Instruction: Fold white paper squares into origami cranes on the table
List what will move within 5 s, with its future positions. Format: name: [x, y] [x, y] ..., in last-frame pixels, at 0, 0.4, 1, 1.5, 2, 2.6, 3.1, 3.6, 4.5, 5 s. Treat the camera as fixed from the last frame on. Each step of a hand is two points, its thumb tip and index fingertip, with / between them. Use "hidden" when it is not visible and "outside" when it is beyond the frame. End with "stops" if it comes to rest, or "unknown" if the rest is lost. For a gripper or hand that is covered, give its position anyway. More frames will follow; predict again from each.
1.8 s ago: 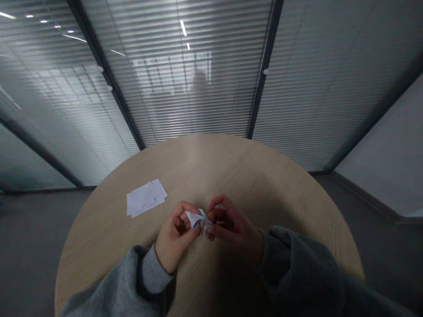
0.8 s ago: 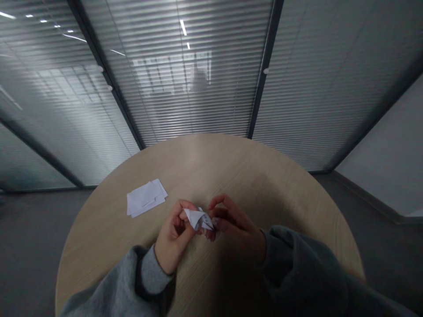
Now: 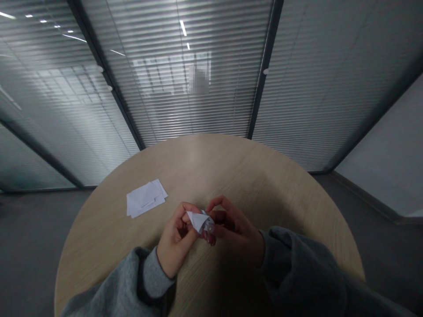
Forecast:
folded white origami paper: [201, 222] [199, 219] [198, 211] [198, 212] [199, 216] [206, 222] [204, 224] [207, 231] [209, 230] [211, 231]
left hand: [206, 224]/[201, 218] [205, 220]/[199, 216] [202, 217]/[188, 194] [202, 218]/[197, 226] [202, 221]/[193, 234] [203, 228]/[199, 239] [201, 227]/[193, 236] [208, 228]/[205, 220] [211, 225]/[208, 229] [209, 224]/[208, 230]
right hand: [211, 227]/[210, 213] [210, 226]/[209, 213] [211, 220]/[211, 209] [211, 222]/[209, 212] [208, 228]/[206, 212] [213, 223]/[211, 207] [211, 230]/[203, 217] [209, 227]/[205, 223] [212, 217]/[212, 224] [209, 218]/[214, 226]

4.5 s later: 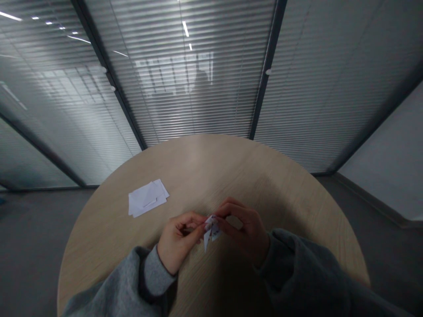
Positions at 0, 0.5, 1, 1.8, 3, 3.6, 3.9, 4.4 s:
folded white origami paper: [211, 231] [213, 232] [214, 231] [216, 234] [216, 232] [205, 221] [207, 223] [206, 218]
left hand: [213, 226]/[209, 230] [211, 225]/[210, 231] [210, 225]/[207, 231] [209, 227]/[211, 233] [211, 225]/[209, 233] [203, 213]/[202, 219] [205, 217]/[202, 219] [207, 215]/[205, 210]
right hand: [214, 218]/[214, 225] [211, 218]/[215, 226] [213, 217]/[213, 221] [214, 217]/[218, 224] [213, 216]/[217, 226] [223, 219]/[209, 223] [216, 219]/[209, 225] [214, 218]/[212, 220]

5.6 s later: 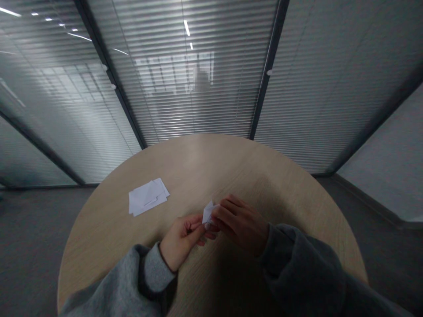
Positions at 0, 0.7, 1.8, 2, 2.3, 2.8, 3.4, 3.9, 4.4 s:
left hand: [215, 225]/[218, 227] [212, 220]/[214, 219] [213, 223]/[208, 216] [213, 223]/[207, 217] [215, 226]/[208, 215] [215, 223]/[213, 231] [216, 225]/[212, 232] [215, 223]/[215, 234] [217, 226]/[218, 232]
right hand: [211, 219]/[215, 223] [213, 216]/[215, 195] [211, 212]/[216, 217] [211, 211]/[217, 217] [214, 211]/[217, 216] [212, 211]/[219, 217] [212, 211]/[220, 218] [211, 216]/[217, 219] [214, 211]/[218, 218]

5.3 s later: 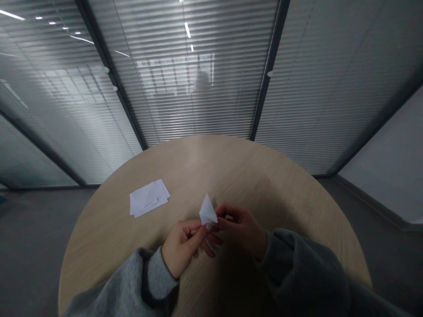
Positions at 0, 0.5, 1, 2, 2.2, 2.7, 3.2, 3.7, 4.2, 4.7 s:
folded white origami paper: [208, 212] [208, 212] [206, 219] [208, 228] [208, 229] [207, 232] [206, 234] stops
left hand: [215, 223]/[220, 234] [215, 224]/[221, 235] [210, 230]/[206, 210] [206, 220]/[206, 225] [207, 221]/[205, 222] [205, 219]/[204, 225] [205, 221]/[201, 230] [205, 220]/[201, 224] [203, 218]/[200, 227] [201, 216]/[199, 227]
right hand: [214, 219]/[217, 223] [213, 216]/[219, 221] [210, 222]/[219, 225] [212, 221]/[215, 221] [211, 221]/[216, 222] [210, 224]/[216, 224] [208, 225]/[213, 226] [208, 227]/[212, 227] [205, 228]/[211, 228] [204, 229]/[212, 230]

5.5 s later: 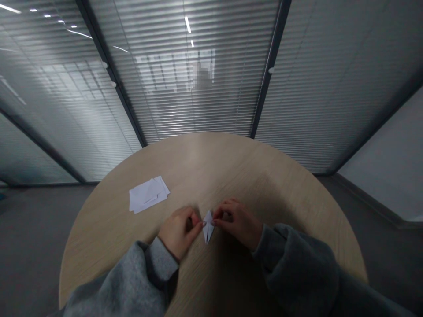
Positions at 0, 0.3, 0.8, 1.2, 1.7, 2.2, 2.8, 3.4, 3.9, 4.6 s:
left hand: [202, 221]/[197, 227] [207, 239]/[212, 234] [212, 261]/[215, 236] [216, 266]/[215, 236] [214, 262]/[215, 234] [219, 262]/[217, 232] [221, 265]/[217, 233] [219, 263]/[216, 231] [217, 264]/[216, 234] [210, 249]/[214, 236]
right hand: [212, 222]/[215, 221] [214, 223]/[216, 222] [213, 224]/[216, 221] [216, 222]/[217, 219] [217, 222]/[217, 219] [219, 221]/[215, 218] [219, 218]/[212, 210] [225, 229]/[219, 224] [225, 231]/[220, 229] [225, 232]/[218, 229]

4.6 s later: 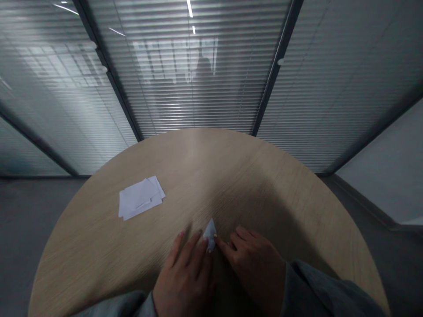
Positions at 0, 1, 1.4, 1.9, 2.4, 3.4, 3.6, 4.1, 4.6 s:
left hand: [210, 268]/[214, 251] [211, 263]/[213, 246] [209, 264]/[213, 248] [207, 261]/[213, 245] [214, 268]/[213, 254] [206, 242]/[210, 248] stops
right hand: [226, 246]/[218, 242] [226, 242]/[212, 232] [224, 237]/[210, 223] [227, 246]/[214, 237] [230, 249]/[213, 237] [222, 243]/[222, 247] [223, 242]/[223, 245] stops

